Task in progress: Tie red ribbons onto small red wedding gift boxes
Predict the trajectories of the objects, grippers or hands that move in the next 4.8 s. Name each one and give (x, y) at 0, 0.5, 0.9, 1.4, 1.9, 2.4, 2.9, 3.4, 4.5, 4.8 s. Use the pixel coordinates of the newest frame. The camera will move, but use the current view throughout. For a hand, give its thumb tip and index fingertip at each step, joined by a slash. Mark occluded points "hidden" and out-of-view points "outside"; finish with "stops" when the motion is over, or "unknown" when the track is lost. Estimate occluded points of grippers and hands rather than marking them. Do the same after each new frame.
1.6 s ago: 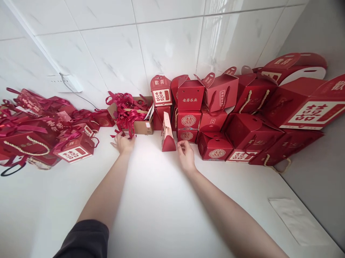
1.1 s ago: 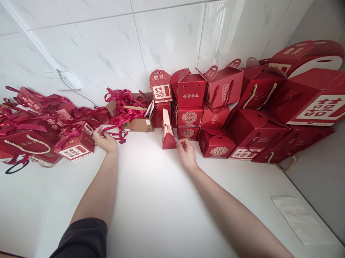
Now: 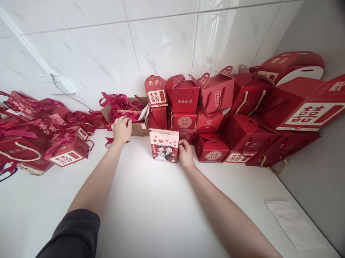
small red gift box with cartoon wedding couple: (164, 146) (163, 148) (163, 147) (167, 154) (173, 194) stops
short red handle strap: hidden hidden (133, 89) (122, 86) (170, 124) (183, 139) (185, 171) (146, 142) (179, 166) (178, 165)
left hand: (130, 121)/(132, 119) (142, 107)/(142, 109) (130, 94)/(133, 92) (124, 106)/(130, 100) (169, 138)/(167, 132) (174, 158)/(179, 155) (177, 179)/(188, 188) (147, 157)/(154, 153) (180, 171)/(185, 158) (178, 164)/(184, 158)
right hand: (180, 145)/(178, 145) (179, 147)/(176, 146) (178, 148)/(176, 146) (178, 149)/(178, 149) (202, 149)/(199, 146) (180, 169)/(178, 169) (198, 172)/(194, 174) (203, 168)/(198, 171) (184, 176)/(185, 179) (187, 170)/(181, 172)

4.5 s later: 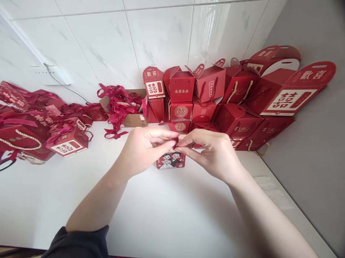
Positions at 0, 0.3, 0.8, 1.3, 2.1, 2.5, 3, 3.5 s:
short red handle strap: (176, 140) (175, 141) (177, 140) (178, 141) (180, 142) (180, 141) (180, 135) (176, 126)
left hand: (176, 144)/(180, 135) (175, 140)/(180, 136) (177, 144)/(180, 144) (174, 140)/(177, 144) (180, 140)/(185, 134) (179, 140)/(183, 135) (178, 138)/(183, 134) (164, 129)/(167, 125)
right hand: (180, 148)/(181, 150) (182, 145)/(178, 146) (183, 143)/(180, 141) (184, 141)/(177, 141) (187, 141)/(184, 142) (187, 141)/(183, 143) (182, 141)/(184, 140) (185, 139)/(189, 135)

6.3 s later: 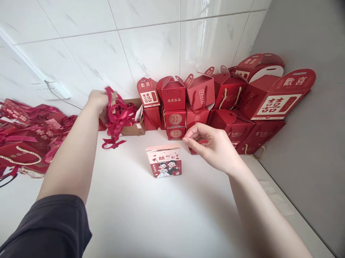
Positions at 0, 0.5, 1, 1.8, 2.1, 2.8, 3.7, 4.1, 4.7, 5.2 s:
tan handle strap: hidden hidden (124, 116) (153, 130) (157, 137) (176, 156) (165, 157) (163, 159) stops
looped crimson ribbon: (116, 118) (120, 145) (119, 153) stops
left hand: (119, 93)/(116, 97) (123, 113)/(122, 114) (126, 115)/(119, 120) (138, 123)/(136, 126) (145, 132)/(138, 120) (173, 152)/(169, 158) (173, 154)/(176, 151) (174, 157)/(179, 152) (173, 154)/(178, 151) (171, 158)/(177, 159)
right hand: (187, 139)/(190, 142) (187, 141)/(190, 144) (185, 144)/(188, 147) (180, 152)/(175, 136) (184, 152)/(180, 141) (182, 161)/(173, 154) (177, 166)/(180, 161) (180, 162)/(180, 161) (182, 157)/(183, 156) (183, 162)/(183, 159)

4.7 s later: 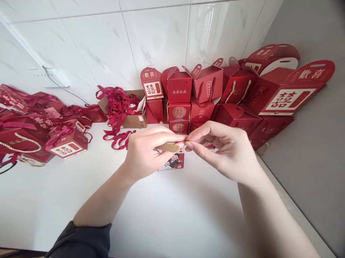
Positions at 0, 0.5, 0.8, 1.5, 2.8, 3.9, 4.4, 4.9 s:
small red gift box with cartoon wedding couple: (173, 160) (173, 160) (173, 160) (173, 160) (187, 157) (193, 165) (194, 156) (187, 154)
tan handle strap: (169, 148) (169, 150) (172, 156) (175, 158) (175, 140) (175, 174) (178, 170) (174, 143)
small gold fastener: (185, 143) (187, 147) (190, 157) (191, 152) hidden hidden hidden hidden
left hand: (180, 144)/(185, 141) (177, 148)/(184, 148) (180, 156)/(185, 158) (182, 154)/(184, 159) (186, 143)/(180, 135) (185, 185)/(182, 180) (172, 161)/(177, 169) (172, 141)/(186, 140)
right hand: (189, 146)/(190, 145) (191, 151)/(190, 149) (192, 164)/(192, 158) (189, 160)/(191, 153) (187, 144)/(192, 143) (200, 170)/(200, 168) (217, 187)/(215, 193) (201, 148)/(202, 151)

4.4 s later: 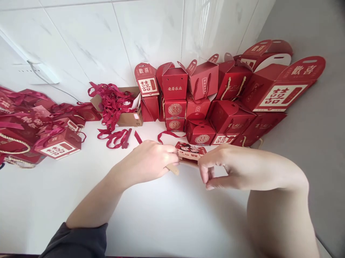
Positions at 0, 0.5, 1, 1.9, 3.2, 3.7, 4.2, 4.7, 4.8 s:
small red gift box with cartoon wedding couple: (189, 153) (182, 152) (182, 153) (176, 157) (175, 158) (178, 157) (176, 163) (174, 165) (174, 165)
tan handle strap: (173, 168) (169, 141) (171, 138) (167, 135) (169, 140) (169, 143) (152, 143) (165, 144) (164, 145)
left hand: (167, 159)/(173, 167) (167, 139)/(182, 138) (179, 146)/(183, 138) (176, 135)/(175, 140) (172, 140)/(175, 140) (176, 147)/(177, 148) (165, 127)/(165, 146) (167, 148)/(172, 149) (165, 145)/(170, 150)
right hand: (212, 184)/(210, 189) (196, 146)/(197, 148) (194, 148)/(194, 149) (187, 138)/(184, 140) (179, 143)/(179, 143) (182, 142)/(181, 138) (182, 151)/(180, 152) (180, 153)/(178, 154) (180, 153)/(178, 154)

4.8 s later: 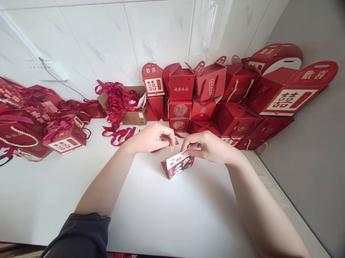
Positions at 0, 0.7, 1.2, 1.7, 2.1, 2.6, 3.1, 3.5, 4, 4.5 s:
small red gift box with cartoon wedding couple: (178, 164) (179, 163) (179, 162) (179, 161) (176, 157) stops
tan handle strap: (170, 144) (178, 133) (161, 144) (169, 140) (166, 137) (163, 142) (174, 137) (177, 138) stops
left hand: (171, 144)/(176, 149) (176, 141)/(180, 147) (177, 137)/(177, 140) (176, 142)/(177, 144) (173, 140)/(169, 147) (174, 139)/(175, 141) (169, 132)/(174, 138) (174, 134)/(175, 141) stops
right hand: (186, 153)/(183, 154) (186, 152)/(183, 152) (186, 150)/(183, 151) (185, 150)/(183, 149) (180, 140)/(181, 143) (182, 144)/(181, 143) (185, 141)/(186, 141) (186, 144)/(185, 142) (184, 143)/(183, 142) (180, 144)/(185, 141)

